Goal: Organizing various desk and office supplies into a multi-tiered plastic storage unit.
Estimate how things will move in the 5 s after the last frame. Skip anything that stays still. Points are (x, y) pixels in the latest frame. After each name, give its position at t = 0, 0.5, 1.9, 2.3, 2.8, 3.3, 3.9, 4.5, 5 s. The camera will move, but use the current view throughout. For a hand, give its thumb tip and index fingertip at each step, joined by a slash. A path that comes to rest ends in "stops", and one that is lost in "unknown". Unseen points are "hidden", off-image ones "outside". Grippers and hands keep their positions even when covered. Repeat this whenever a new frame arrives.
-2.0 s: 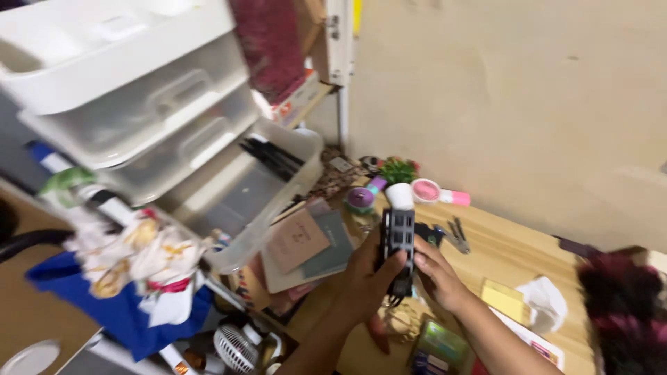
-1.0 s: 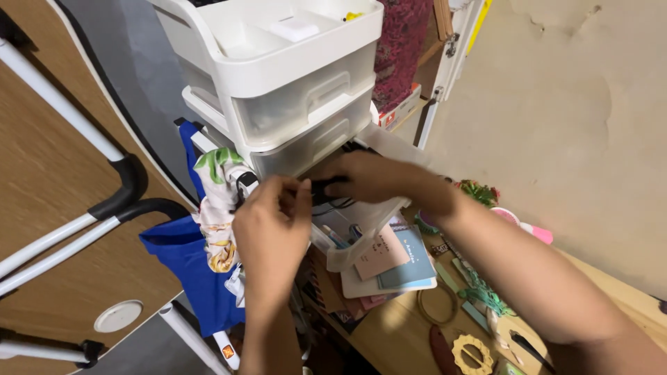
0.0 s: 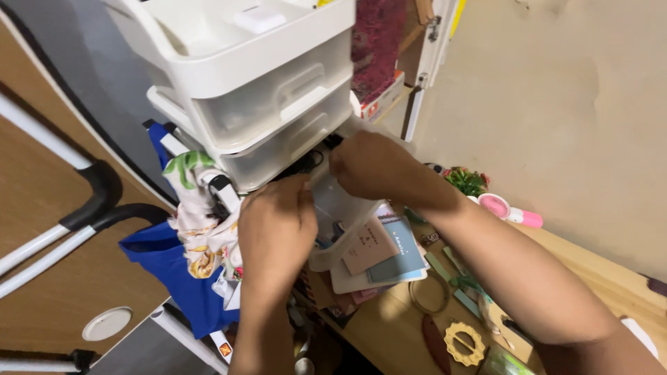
bunch of metal stationery tools with blue tip: hidden hidden (544, 267) (498, 260) (333, 191) (328, 200) (323, 211) stops
left hand: (305, 187)/(306, 181) (312, 189)/(307, 188) (511, 291)/(495, 261) (525, 292)/(475, 228) (310, 190)/(305, 169) (313, 186)/(310, 177) (474, 280)/(471, 258) (442, 321)/(437, 310) (444, 330)/(439, 321)
right hand: (345, 181)/(338, 181) (381, 161)/(352, 145) (544, 282)/(560, 272) (494, 287)/(493, 250) (357, 197)/(346, 178) (329, 209)/(335, 189) (471, 218)/(476, 209) (469, 312)/(468, 303) (531, 320)/(530, 316)

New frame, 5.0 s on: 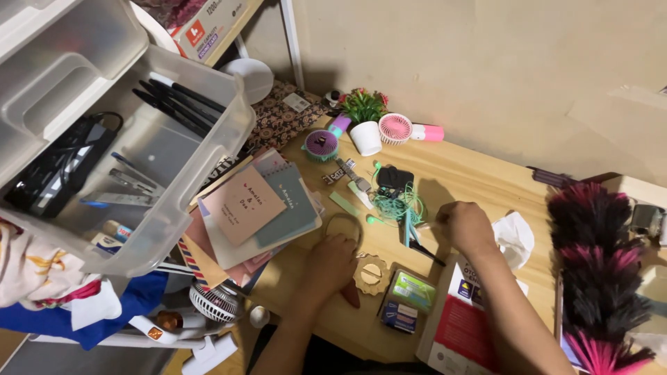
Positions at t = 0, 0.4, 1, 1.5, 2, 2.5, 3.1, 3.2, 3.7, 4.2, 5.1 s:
tangled green earphones: (396, 201) (390, 201) (502, 151) (469, 195) stops
roll of masking tape: (343, 229) (343, 229) (343, 229) (345, 227) (375, 224) (380, 217) (105, 135) (102, 149) (123, 190) (105, 204) (105, 204)
scalloped wooden buckle: (370, 274) (370, 274) (370, 274) (370, 274) (370, 274) (370, 274) (370, 274) (370, 274) (370, 274) (370, 274) (383, 233)
reddish-brown oval hair clip: (350, 295) (350, 295) (350, 295) (350, 295) (350, 295) (350, 295) (350, 295) (350, 295) (350, 295) (350, 295) (340, 285)
left hand: (356, 259)/(351, 252) (356, 254)/(351, 247) (352, 258)/(347, 248) (352, 253)/(348, 250) (374, 254)/(376, 246) (351, 300)/(369, 246) (16, 159)/(12, 117) (40, 161)/(53, 129) (104, 188)/(121, 163) (345, 293)/(342, 245) (342, 286)/(342, 282)
right hand: (438, 225)/(438, 222) (396, 222)/(411, 186) (505, 157)/(506, 145) (477, 199)/(488, 181) (391, 253)/(390, 233) (388, 247)/(413, 233) (141, 154)/(145, 139) (134, 168)/(145, 156) (140, 155)/(144, 155) (360, 179)/(358, 179) (390, 234)/(396, 223)

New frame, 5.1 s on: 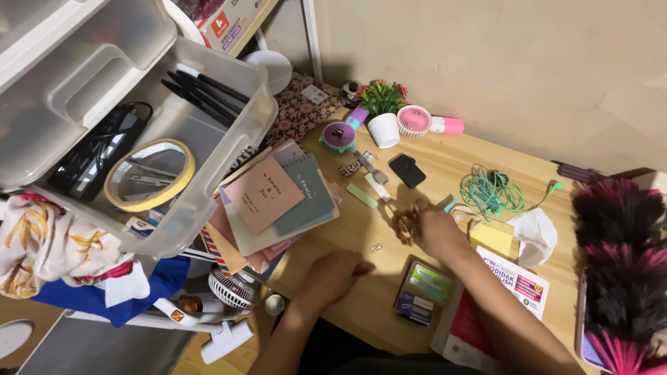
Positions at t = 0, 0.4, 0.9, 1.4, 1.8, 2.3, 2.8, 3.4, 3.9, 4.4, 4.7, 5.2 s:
scalloped wooden buckle: (404, 222) (390, 222) stops
small blue paper clip box: (416, 307) (416, 307) (402, 265) (398, 223) (397, 220) (373, 234) (357, 237) (363, 228) (386, 220) (381, 209) (385, 209) (389, 209)
clear case with green label: (428, 281) (428, 281) (422, 242) (415, 205) (428, 201) (433, 205) (433, 205) (433, 205) (433, 205) (473, 185) (474, 192) (477, 206)
reddish-brown oval hair clip: (362, 270) (376, 247) (388, 256) (376, 248) (351, 242) (321, 236) stops
left hand: (363, 271)/(363, 267) (370, 253)/(372, 249) (393, 254)/(385, 252) (381, 242)/(372, 246) (345, 230)/(336, 211) (377, 246)/(369, 218) (364, 253)/(357, 234) (367, 245)/(359, 213) (388, 238)/(382, 203) (386, 224)/(377, 191) (390, 222)/(382, 190) (393, 224)/(386, 190)
right hand: (411, 224)/(418, 213) (411, 236)/(417, 221) (410, 284)/(394, 244) (402, 243)/(407, 218) (399, 241)/(417, 212) (381, 248)/(379, 226) (383, 229)/(381, 226) (391, 244)/(388, 235) (402, 217)/(404, 211) (462, 198)/(481, 174) (436, 209)/(444, 198) (423, 220)/(428, 219)

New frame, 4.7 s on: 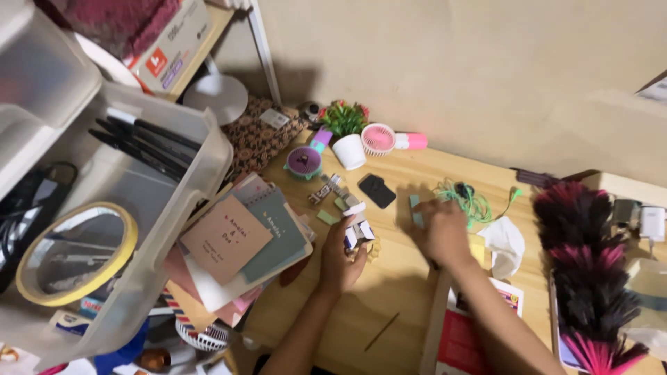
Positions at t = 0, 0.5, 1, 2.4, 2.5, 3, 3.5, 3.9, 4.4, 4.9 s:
small blue paper clip box: (357, 231) (362, 231) (365, 235) (375, 225) (375, 225) (371, 211) (257, 214) (84, 170) (90, 193) (131, 198)
left hand: (364, 245)/(353, 214) (368, 247)/(357, 213) (371, 252)/(361, 222) (372, 240)/(374, 232) (372, 242)/(375, 231) (356, 230)/(360, 219) (232, 236)/(235, 210) outside (52, 254)/(36, 220) (86, 264)/(81, 239)
right hand: (409, 226)/(416, 214) (397, 236)/(402, 234) (380, 227)/(376, 222) (392, 230)/(390, 223) (392, 231)/(393, 223) (386, 222)/(387, 209) (280, 234)/(271, 208) (131, 199)/(77, 169) (86, 215)/(100, 209) (275, 146)/(251, 139)

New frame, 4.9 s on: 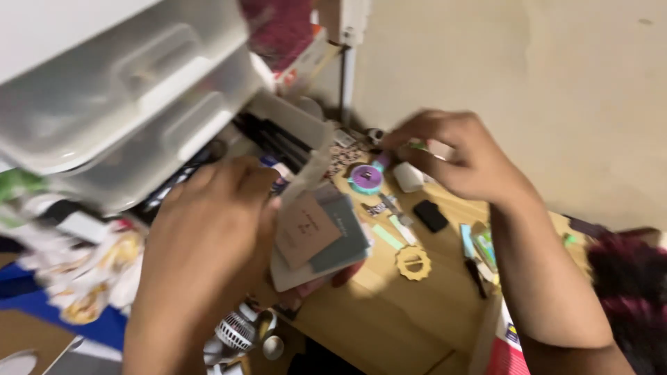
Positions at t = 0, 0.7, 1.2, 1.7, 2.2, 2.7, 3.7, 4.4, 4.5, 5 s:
clear case with green label: (485, 248) (497, 257) (515, 253) (567, 253) (550, 264) (531, 277) stops
yellow sticky note pad: (548, 299) (548, 299) (548, 299) (548, 299) (548, 299) (551, 310) (552, 274) (555, 275) stops
light blue sticky note strip: (468, 241) (468, 241) (468, 241) (478, 253) (498, 272) (467, 257) hidden hidden hidden hidden
light green sticky note strip: (388, 236) (388, 236) (388, 236) (388, 236) (388, 236) (388, 236) hidden hidden hidden (415, 229)
thin dark stick: hidden (444, 366) hidden hidden hidden hidden (445, 249) stops
left hand: (275, 210)/(272, 193) (447, 339)/(443, 332) (447, 299)/(437, 296) (474, 253)/(474, 244) (499, 281)/(500, 263) (462, 251)/(472, 239) (404, 244)/(395, 227) (404, 241)/(394, 232) (408, 236)/(398, 230) (417, 239)/(406, 238)
right hand: (409, 152)/(392, 144) (489, 271)/(512, 247) (501, 262)/(523, 244) (543, 254)/(570, 247) (530, 311)/(536, 295) (535, 311)/(544, 299) (532, 270)/(538, 269) (531, 270)/(535, 266) (532, 271)/(537, 267) (531, 271)/(533, 270)

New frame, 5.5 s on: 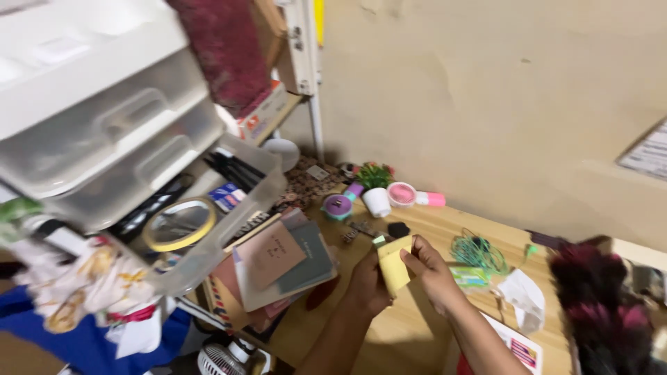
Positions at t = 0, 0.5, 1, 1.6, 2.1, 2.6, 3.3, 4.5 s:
yellow sticky note pad: (395, 265) (309, 187) (201, 173) (242, 145) (235, 202) (217, 214) (231, 188) (248, 109)
light green sticky note strip: (379, 241) (262, 159) (121, 160) (184, 151) (179, 192) (174, 231) (192, 199) (165, 83)
translucent plastic drawer with black pens: (200, 208) (200, 208) (207, 215) (183, 190) (169, 214) (169, 214) (169, 214) hidden
translucent plastic drawer with highlighters: (141, 167) (141, 167) (141, 167) (141, 167) (141, 167) (141, 167) (179, 154) (200, 192)
floral satin scrunchie: (89, 283) (89, 283) (89, 283) (89, 283) (93, 278) (64, 316) outside outside
left hand: (385, 245)/(398, 240) (246, 239)/(201, 179) (205, 267)/(180, 239) (131, 219)/(114, 198) (99, 306)/(96, 277) (44, 350)/(60, 331) (150, 207)/(134, 178) (255, 220)/(240, 198)
right hand: (403, 253)/(397, 249) (316, 181)/(320, 176) (197, 160)/(197, 152) (248, 138)/(238, 139) (235, 190)/(222, 186) (220, 205)/(202, 197) (239, 182)/(220, 185) (247, 97)/(239, 74)

